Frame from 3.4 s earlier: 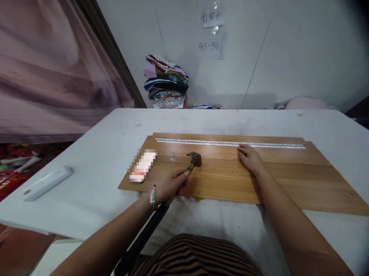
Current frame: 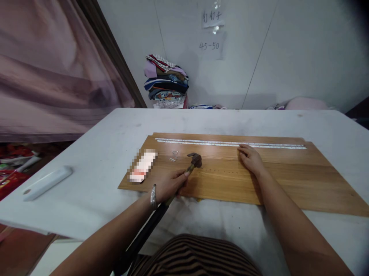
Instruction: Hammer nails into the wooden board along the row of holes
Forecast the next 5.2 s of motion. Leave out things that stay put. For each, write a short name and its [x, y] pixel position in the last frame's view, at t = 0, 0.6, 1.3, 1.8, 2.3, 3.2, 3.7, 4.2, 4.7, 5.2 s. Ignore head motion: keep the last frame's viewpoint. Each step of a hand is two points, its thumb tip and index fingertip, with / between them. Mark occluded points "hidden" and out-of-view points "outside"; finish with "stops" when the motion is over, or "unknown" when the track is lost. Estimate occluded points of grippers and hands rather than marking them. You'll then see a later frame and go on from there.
claw hammer with black and yellow handle: [165, 203] [165, 203] [166, 203] [166, 203] [165, 203] [165, 203] [166, 202] [165, 192] [218, 175] [224, 218]
left hand: [192, 172]/[187, 183] [192, 172]/[186, 183] [193, 172]/[186, 183] [193, 172]/[186, 183] [193, 172]/[186, 184] [193, 171]/[187, 183] [192, 172]/[186, 184] [190, 159]/[187, 170] [216, 130]/[214, 139] [186, 169]/[187, 172]
right hand: [240, 153]/[235, 150] [240, 153]/[235, 150] [240, 153]/[235, 150] [240, 153]/[235, 150] [240, 153]/[235, 150] [240, 153]/[235, 150] [240, 153]/[235, 150] [240, 150]/[238, 147] [203, 154]/[205, 153] [203, 193]/[209, 188]

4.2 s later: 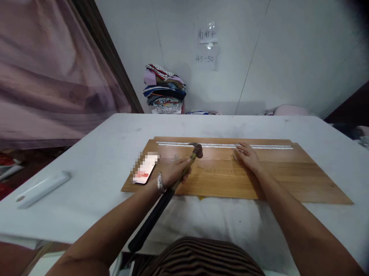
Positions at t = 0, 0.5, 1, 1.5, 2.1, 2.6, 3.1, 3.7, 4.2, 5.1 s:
claw hammer with black and yellow handle: [171, 189] [220, 172] [227, 210] [220, 213] [221, 213] [221, 214] [218, 216] [216, 213] stops
left hand: [193, 158]/[191, 169] [217, 132]/[215, 140] [188, 170]/[189, 173] [191, 172]/[191, 176] stops
right hand: [237, 151]/[235, 148] [207, 152]/[207, 152] [207, 188]/[212, 185] [203, 191]/[207, 185] [203, 193]/[205, 184] [205, 193]/[206, 186] [203, 197]/[203, 188] [201, 194]/[203, 186] stops

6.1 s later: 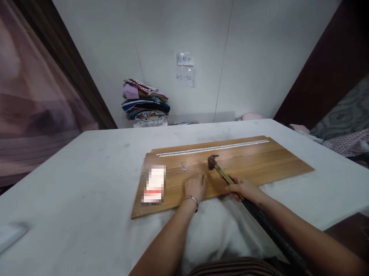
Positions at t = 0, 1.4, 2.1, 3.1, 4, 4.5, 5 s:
left hand: [204, 176]/[203, 180] [203, 177]/[203, 180] [203, 177]/[201, 171] stops

